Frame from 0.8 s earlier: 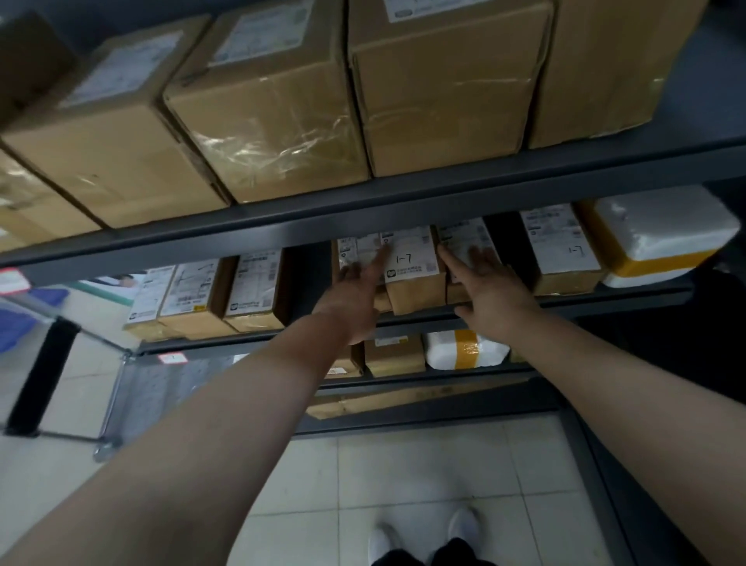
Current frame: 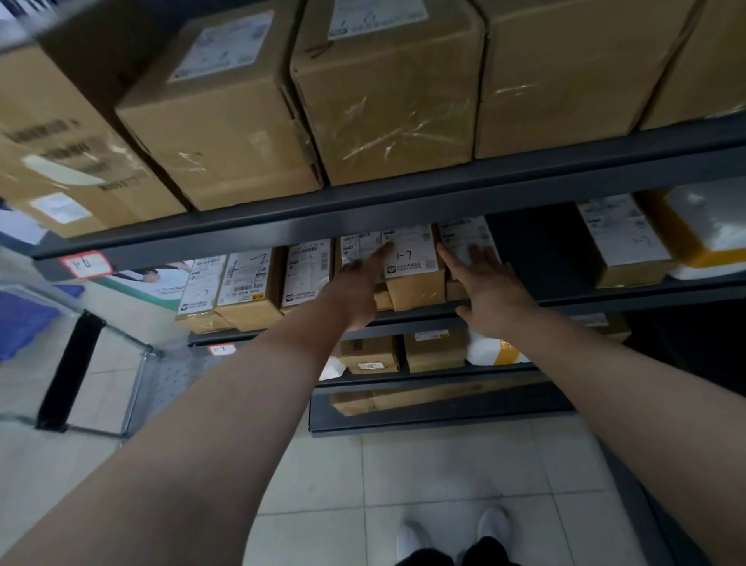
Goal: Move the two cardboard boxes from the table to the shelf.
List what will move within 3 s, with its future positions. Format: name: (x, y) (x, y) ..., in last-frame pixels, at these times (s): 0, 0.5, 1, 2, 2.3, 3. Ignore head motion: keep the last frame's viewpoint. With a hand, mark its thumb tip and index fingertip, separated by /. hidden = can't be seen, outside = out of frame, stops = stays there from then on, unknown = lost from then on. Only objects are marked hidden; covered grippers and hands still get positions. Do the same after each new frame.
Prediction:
labelled cardboard box with yellow mark: (624, 239) (624, 239) (620, 236) (578, 239) (533, 244) (521, 244)
white foam box with yellow tape: (705, 230) (705, 230) (705, 230) (633, 240) (588, 244) (574, 239)
left hand: (365, 304)/(390, 238) (427, 281)/(452, 225) (633, 275)/(638, 224) (606, 270)/(608, 220) (546, 276)/(559, 223) (537, 272)/(531, 218)
right hand: (457, 303)/(444, 237) (515, 300)/(498, 248) (725, 277)/(736, 211) (707, 258)/(714, 208) (657, 259)/(654, 215) (636, 268)/(653, 205)

